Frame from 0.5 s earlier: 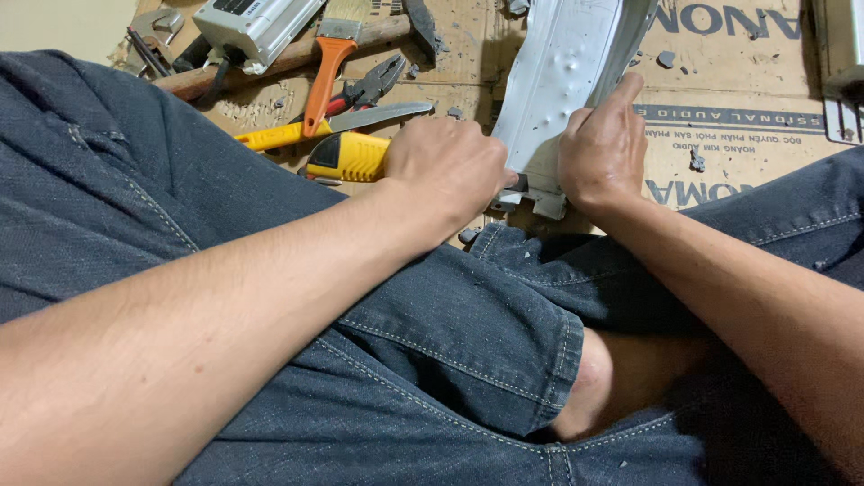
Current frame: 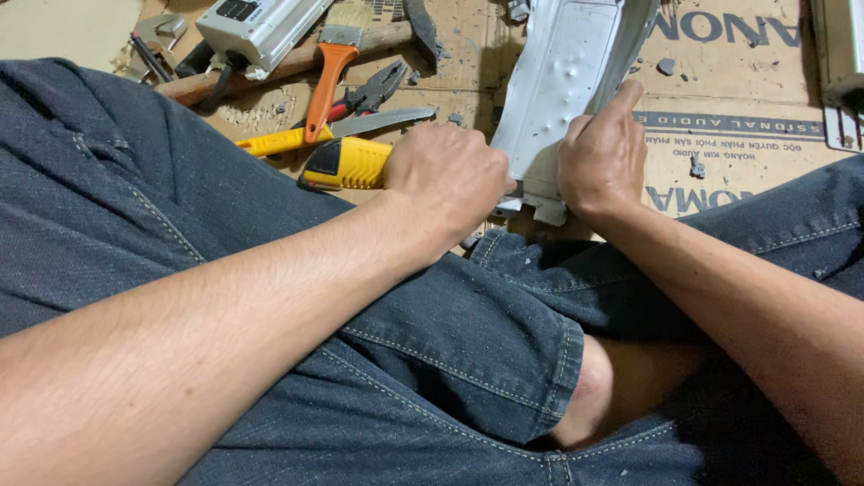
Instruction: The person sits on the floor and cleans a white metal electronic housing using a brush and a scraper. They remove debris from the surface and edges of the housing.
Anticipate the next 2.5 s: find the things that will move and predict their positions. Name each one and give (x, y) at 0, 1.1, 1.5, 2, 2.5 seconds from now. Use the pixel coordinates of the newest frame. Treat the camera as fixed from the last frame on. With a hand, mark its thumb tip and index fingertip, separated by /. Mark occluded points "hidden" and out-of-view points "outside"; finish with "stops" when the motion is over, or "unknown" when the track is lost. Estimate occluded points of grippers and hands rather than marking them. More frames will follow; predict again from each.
yellow and black utility knife: (375, 165) (380, 175) (375, 170) (373, 166) (388, 178)
left hand: (494, 172)/(468, 190) (522, 194)/(465, 195) (522, 195)/(463, 204) (516, 197)/(464, 193) (539, 208)/(484, 206)

